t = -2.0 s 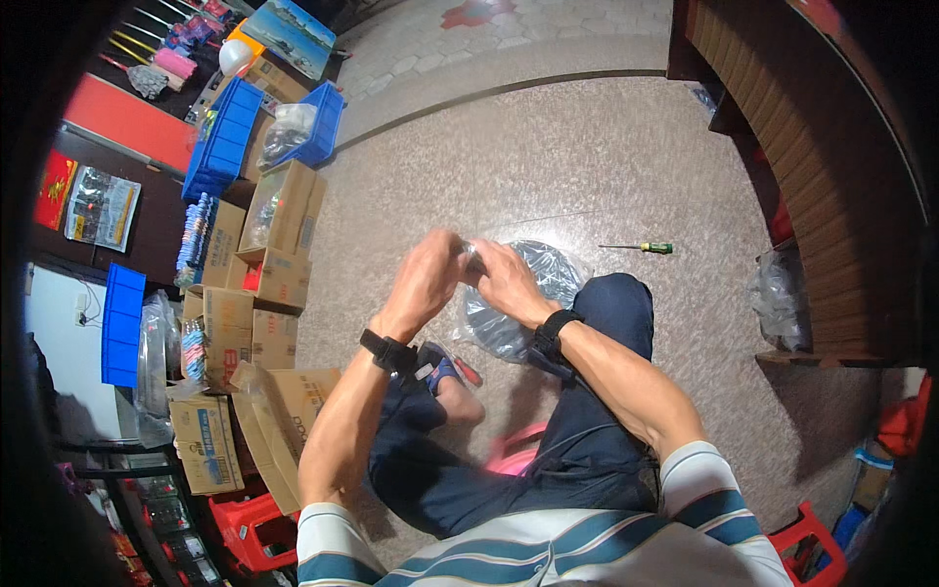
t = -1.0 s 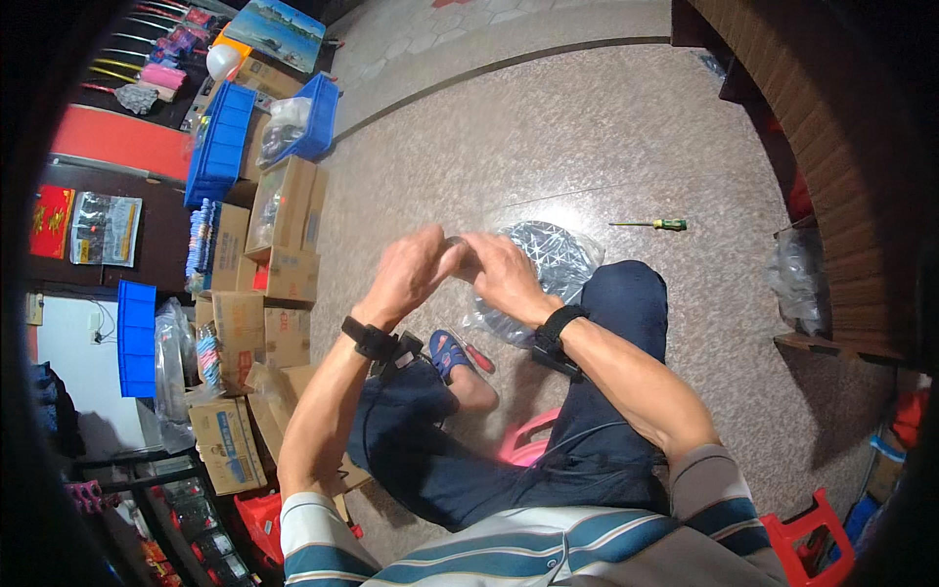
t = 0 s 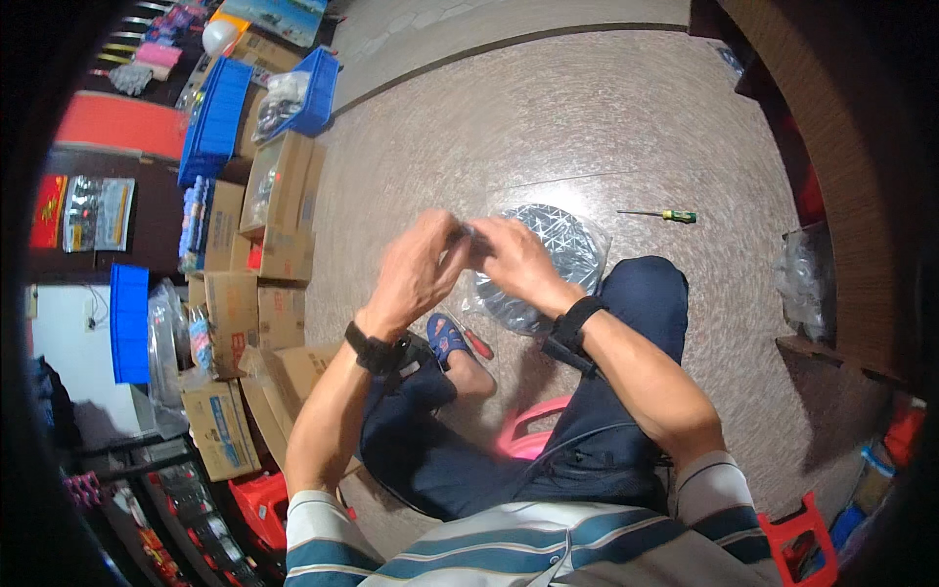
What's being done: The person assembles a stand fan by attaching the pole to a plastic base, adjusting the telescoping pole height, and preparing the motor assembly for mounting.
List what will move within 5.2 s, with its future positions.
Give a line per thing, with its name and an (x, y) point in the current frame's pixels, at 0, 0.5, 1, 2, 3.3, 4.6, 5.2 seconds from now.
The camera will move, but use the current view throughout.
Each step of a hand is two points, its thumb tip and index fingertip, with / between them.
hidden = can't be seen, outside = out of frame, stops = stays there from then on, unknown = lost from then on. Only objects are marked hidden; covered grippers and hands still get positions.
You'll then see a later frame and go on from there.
fan stand with telescoping pole and wrapped round base: (525, 264) (474, 254) (462, 258) (476, 294) (473, 272) (479, 282) (478, 278)
left hand: (459, 243)/(450, 233) (447, 249)/(448, 219) (430, 265)/(428, 231) (449, 325)/(450, 300) (419, 306)/(443, 325) (449, 296)/(435, 277) (463, 288)/(453, 273)
right hand: (479, 255)/(463, 227) (455, 271)/(455, 236) (443, 263)/(447, 245) (461, 320)/(454, 301) (461, 325)/(446, 296) (464, 292)/(467, 271) (456, 289)/(469, 268)

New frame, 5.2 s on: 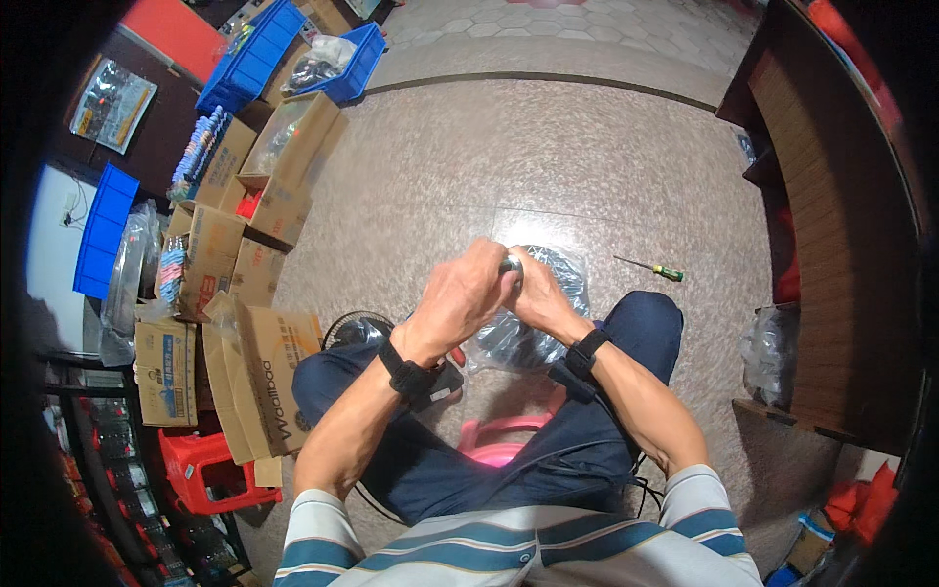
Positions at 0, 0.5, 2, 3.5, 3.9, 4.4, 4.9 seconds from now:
left hand: (503, 279)/(499, 263) (498, 257)/(488, 240) (471, 265)/(485, 284) (475, 266)/(487, 284) (475, 268)/(488, 269) (474, 260)/(492, 286) (482, 281)/(483, 265)
right hand: (483, 282)/(497, 266) (495, 292)/(502, 273) (490, 260)/(487, 237) (494, 266)/(494, 246) stops

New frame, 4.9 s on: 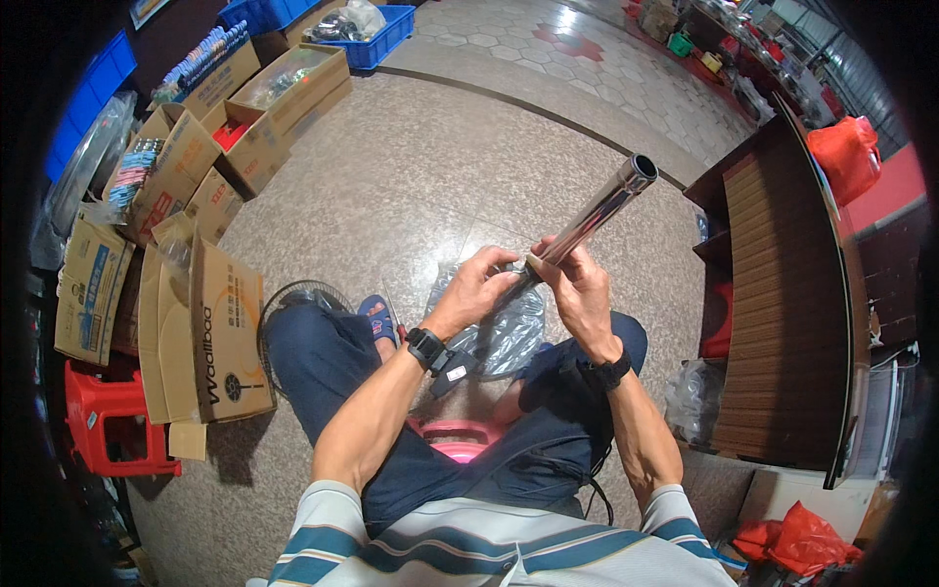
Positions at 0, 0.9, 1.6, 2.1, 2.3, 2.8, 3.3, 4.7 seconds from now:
fan stand with telescoping pole and wrapped round base: (531, 273) (532, 274) (531, 277) (546, 283) (547, 283) (551, 282) (534, 279) (531, 279)
left hand: (514, 274)/(511, 261) (508, 256)/(507, 285) (509, 269)/(508, 258) (604, 245)/(580, 250) (612, 234)/(583, 252) (615, 236)/(579, 249) (495, 253)/(492, 275) (499, 255)/(495, 285)
right hand: (535, 263)/(537, 245) (533, 264)/(538, 245) (531, 271)/(541, 243) (509, 280)/(520, 246) (507, 283)/(524, 241) (508, 287)/(523, 239) (531, 278)/(534, 258) (529, 278)/(526, 261)

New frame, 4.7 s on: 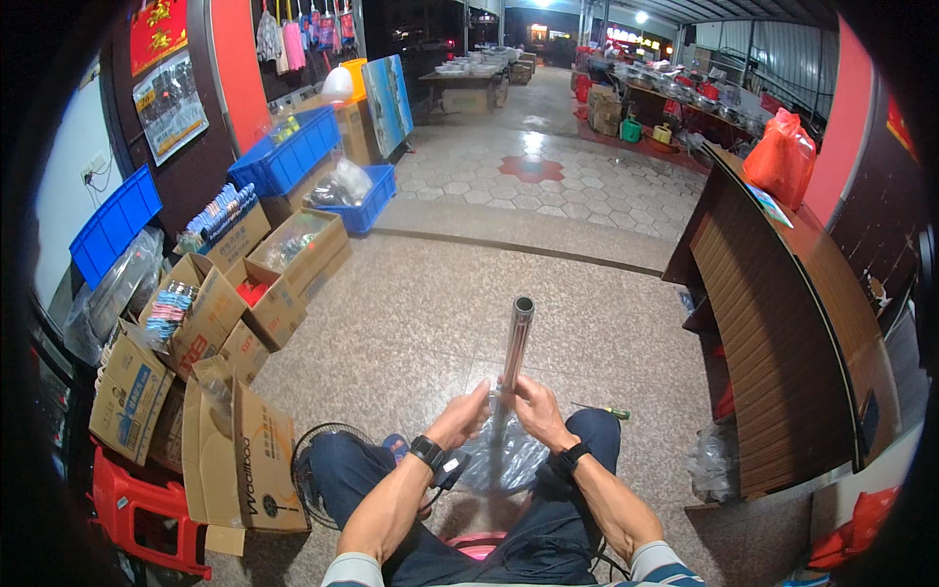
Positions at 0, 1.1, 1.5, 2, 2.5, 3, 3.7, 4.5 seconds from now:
left hand: (478, 383)/(480, 406) (485, 384)/(490, 402) (485, 381)/(487, 394) (479, 377)/(483, 408) (481, 379)/(481, 409) (478, 374)/(480, 407) (499, 396)/(499, 388) (494, 379)/(489, 401)

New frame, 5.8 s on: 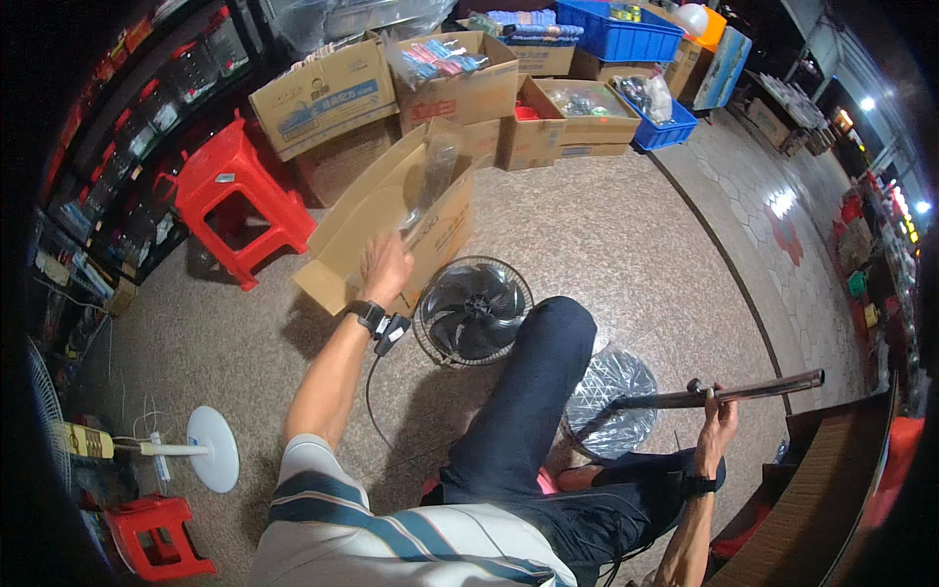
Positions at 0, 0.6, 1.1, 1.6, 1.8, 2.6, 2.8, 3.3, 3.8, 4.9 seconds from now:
black fan motor assembly: hidden (408, 242) (408, 242) (408, 242) (415, 242) (401, 240) (407, 241) (397, 238) (389, 205) (438, 170)
clear plastic bag: (436, 169) (436, 169) (436, 169) (436, 169) (436, 169) (436, 169) (436, 169) (431, 162) (420, 124) (391, 313)
left hand: (403, 256)/(396, 241) (407, 274)/(396, 270) (391, 221)/(383, 229) (404, 255)/(392, 253) (399, 259)/(396, 261) (398, 252)/(391, 258) (399, 256)/(391, 260) (389, 250)/(382, 256) (363, 221)/(353, 228) (398, 215)/(411, 232)
right hand: (705, 396)/(710, 386) (690, 412)/(696, 404) (639, 411)/(642, 408) (618, 409)/(619, 410) (613, 413)/(614, 414) (600, 418)/(602, 418) (598, 421)/(599, 420) (596, 420)/(597, 419) (598, 411)/(597, 406) (610, 416)/(609, 408)

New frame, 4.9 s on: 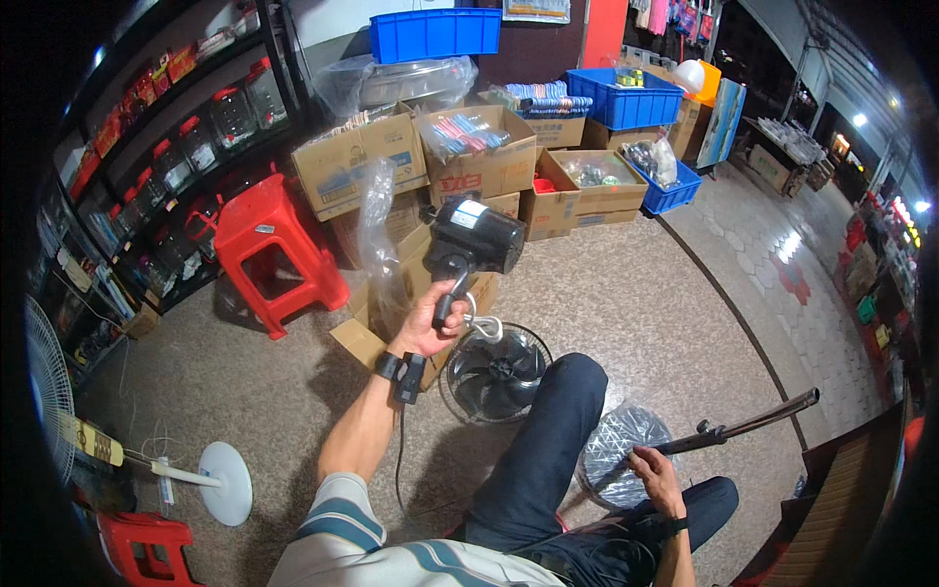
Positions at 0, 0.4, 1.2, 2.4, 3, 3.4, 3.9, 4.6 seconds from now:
black fan motor assembly: (474, 242) (510, 243) (700, 330) (726, 361) (755, 373) (743, 384) (728, 399) (727, 391)
left hand: (443, 281)/(453, 296) (474, 293)/(481, 312) (653, 427)/(640, 439) (664, 457)/(657, 467) (683, 491)/(670, 482) (762, 361)/(752, 317) (731, 374)/(729, 373) (725, 393)/(714, 340)
right hand: (627, 459)/(626, 454) (630, 457)/(629, 449) (659, 422)/(651, 393) (719, 468)/(721, 418) (677, 470)/(699, 435) (678, 477)/(693, 446) (660, 472)/(687, 442) (673, 471)/(702, 439)

